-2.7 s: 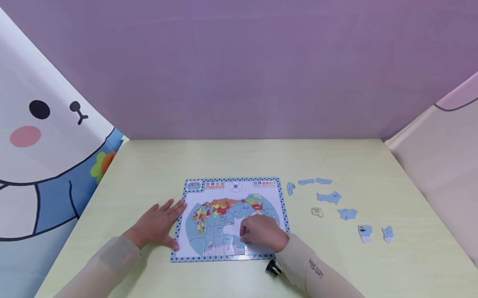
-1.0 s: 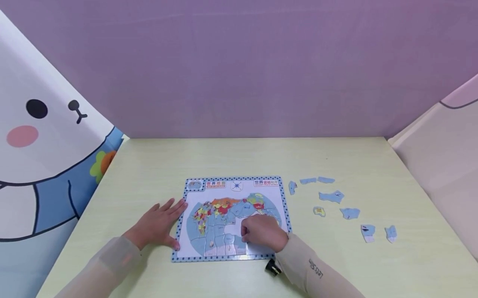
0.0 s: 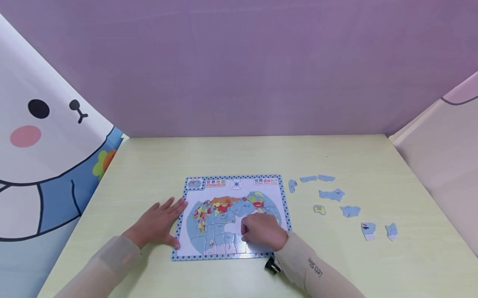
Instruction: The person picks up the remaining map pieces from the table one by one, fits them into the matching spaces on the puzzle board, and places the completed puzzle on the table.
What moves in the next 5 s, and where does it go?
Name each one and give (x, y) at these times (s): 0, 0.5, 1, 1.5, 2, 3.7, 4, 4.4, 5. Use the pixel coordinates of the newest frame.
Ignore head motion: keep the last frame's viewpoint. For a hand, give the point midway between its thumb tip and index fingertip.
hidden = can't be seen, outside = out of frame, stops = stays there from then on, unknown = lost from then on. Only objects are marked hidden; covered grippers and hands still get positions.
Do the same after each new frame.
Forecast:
right hand: (241, 241) (241, 242) (238, 242) (238, 241) (244, 225) (288, 215) (294, 214) (303, 213) (314, 211)

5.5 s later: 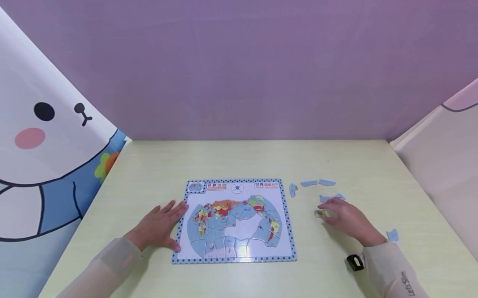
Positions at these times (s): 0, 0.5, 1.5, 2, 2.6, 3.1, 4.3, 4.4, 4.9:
yellow Australia puzzle piece: (320, 214) (320, 214) (320, 214) (318, 215) (319, 215) (311, 216) (289, 219) (286, 219) (272, 219)
right hand: (320, 216) (319, 218) (319, 217) (317, 218) (318, 218) (310, 216) (288, 219) (287, 219) (273, 217)

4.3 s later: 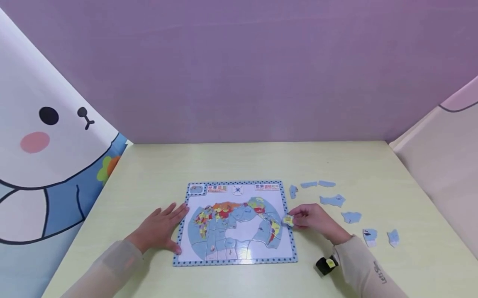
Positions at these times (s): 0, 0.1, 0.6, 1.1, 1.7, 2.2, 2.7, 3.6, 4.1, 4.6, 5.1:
yellow Australia puzzle piece: (289, 220) (287, 220) (273, 220) (262, 223) (245, 226) (240, 228) (234, 230) (232, 233) stops
right hand: (289, 220) (287, 220) (274, 218) (263, 221) (244, 224) (239, 226) (234, 227) (233, 232) (230, 233) stops

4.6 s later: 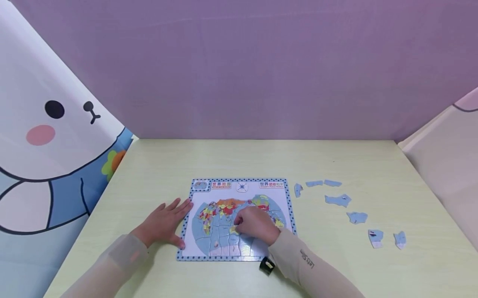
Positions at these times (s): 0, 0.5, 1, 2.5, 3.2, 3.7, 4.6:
right hand: (233, 231) (232, 232) (241, 231) (348, 213) (355, 218) stops

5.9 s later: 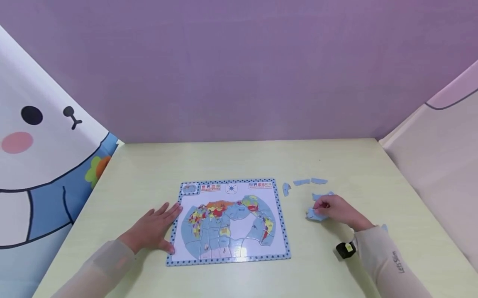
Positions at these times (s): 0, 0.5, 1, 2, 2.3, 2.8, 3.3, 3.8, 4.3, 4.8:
wide blue ocean puzzle piece: (316, 215) (300, 215) (289, 218) (256, 222) (246, 226) (239, 229) stops
right hand: (312, 212) (296, 213) (285, 215) (251, 221) (240, 224) (234, 227) (233, 230) stops

